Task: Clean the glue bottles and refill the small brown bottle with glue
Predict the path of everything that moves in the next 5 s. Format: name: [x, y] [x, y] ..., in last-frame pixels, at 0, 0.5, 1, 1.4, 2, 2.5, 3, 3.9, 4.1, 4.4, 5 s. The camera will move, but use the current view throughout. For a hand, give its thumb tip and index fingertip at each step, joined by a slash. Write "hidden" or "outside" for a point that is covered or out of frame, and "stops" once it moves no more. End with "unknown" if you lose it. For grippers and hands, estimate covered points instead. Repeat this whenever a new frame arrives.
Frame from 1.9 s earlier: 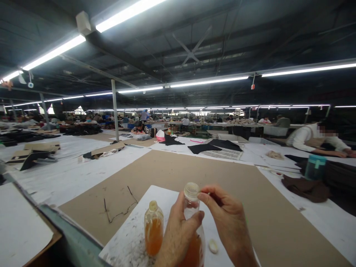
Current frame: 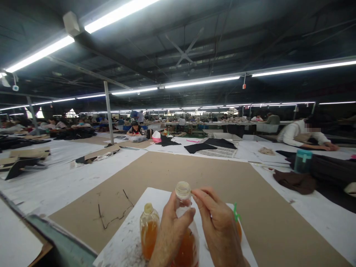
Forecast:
large clear plastic bottle of amber glue: [185, 232] [183, 230] [194, 234] [192, 233] stops
left hand: [191, 208]/[191, 201] [191, 203]/[187, 193] [201, 206]/[195, 200] [201, 209]/[197, 198] [200, 207]/[197, 201] [201, 210]/[198, 207] [202, 206]/[200, 199] [203, 209]/[199, 205] [203, 208]/[199, 206] [204, 206]/[200, 202] [200, 205]/[196, 202]
right hand: [199, 198]/[189, 195] [195, 200]/[184, 192] [226, 198]/[223, 194] [201, 191]/[194, 191] [197, 191]/[196, 197] [220, 190]/[217, 184] [201, 193]/[194, 196] [211, 200]/[207, 199] [211, 200]/[203, 191] [206, 199]/[198, 195] [211, 200]/[203, 193]

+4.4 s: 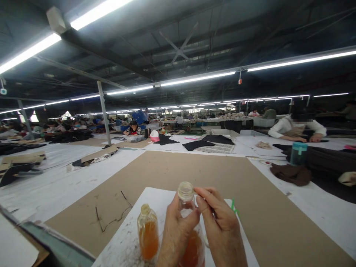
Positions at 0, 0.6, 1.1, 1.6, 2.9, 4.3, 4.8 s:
large clear plastic bottle of amber glue: [189, 233] [186, 234] [183, 233] [178, 232] [180, 231] [184, 229] [187, 228]
left hand: [199, 205]/[196, 201] [196, 204]/[192, 201] [192, 204]/[187, 194] [191, 210]/[191, 201] [191, 210]/[190, 209] [191, 207]/[190, 204] [195, 199]/[191, 199]
right hand: [201, 198]/[192, 195] [205, 200]/[198, 193] [191, 189]/[185, 186] [188, 186]/[182, 192] [189, 188]/[183, 193] [193, 191]/[183, 190] [191, 188]/[185, 190]

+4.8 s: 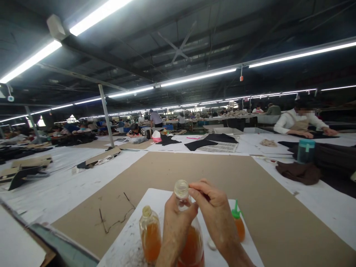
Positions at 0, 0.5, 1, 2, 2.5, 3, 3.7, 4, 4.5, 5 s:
left hand: [195, 201]/[192, 201] [195, 204]/[190, 203] [198, 207]/[194, 206] [198, 202]/[195, 202] [198, 208]/[194, 207] [196, 204]/[194, 202] stops
right hand: [191, 190]/[185, 192] [190, 185]/[191, 192] [198, 192]/[196, 195] [196, 185]/[194, 185] [197, 186]/[201, 199] [197, 190]/[190, 189] [195, 189]/[186, 186] [192, 184]/[190, 184] [195, 185]/[195, 194] [199, 190]/[189, 180]

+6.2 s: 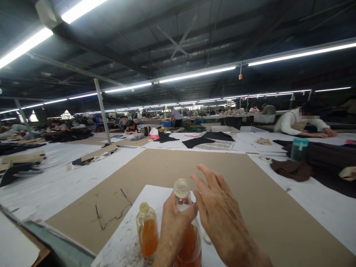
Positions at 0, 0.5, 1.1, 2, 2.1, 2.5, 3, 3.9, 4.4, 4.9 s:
left hand: [194, 200]/[190, 202] [195, 204]/[190, 204] [193, 203]/[190, 201] [195, 201]/[193, 197] [196, 202]/[193, 196] [196, 205]/[193, 201] [198, 203]/[195, 196] [195, 198]/[193, 195] [197, 201]/[193, 199] [190, 198]/[186, 200]
right hand: [201, 191]/[191, 179] [198, 179]/[195, 191] [200, 201]/[188, 187] [195, 194]/[192, 186] [192, 191]/[192, 188] [190, 187]/[196, 192] [192, 185]/[193, 191] [195, 185]/[192, 187] [195, 185]/[194, 189] [199, 188]/[199, 192]

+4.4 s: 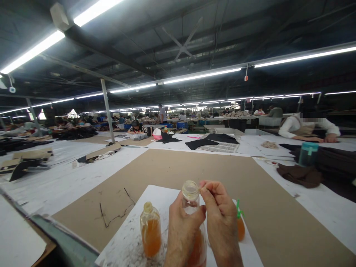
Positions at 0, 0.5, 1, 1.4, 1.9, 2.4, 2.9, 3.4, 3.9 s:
left hand: [203, 203]/[199, 201] [195, 200]/[191, 201] [201, 205]/[191, 190] [199, 209]/[195, 205] [198, 222]/[207, 231] [196, 228]/[203, 239] [204, 230]/[211, 241] [207, 235]/[209, 241] [195, 228]/[194, 217]
right hand: [201, 187]/[200, 191] [206, 190]/[206, 195] [211, 201]/[203, 189] [232, 214]/[206, 201] [222, 241]/[202, 218] [233, 221]/[218, 233] [227, 226]/[223, 231] [215, 247]/[206, 234] [216, 208]/[210, 206]

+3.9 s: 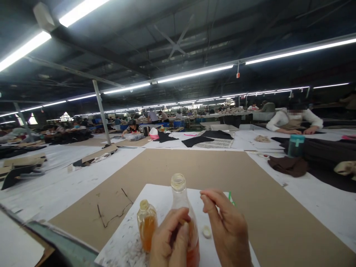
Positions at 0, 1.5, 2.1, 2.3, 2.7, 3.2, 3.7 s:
left hand: [184, 218]/[184, 209] [183, 199]/[175, 186] stops
right hand: [204, 199]/[198, 198] [191, 178]/[187, 176] [185, 179]/[181, 185] [185, 178]/[185, 188] [199, 185]/[194, 177] [188, 184]/[182, 186] [189, 181]/[184, 189]

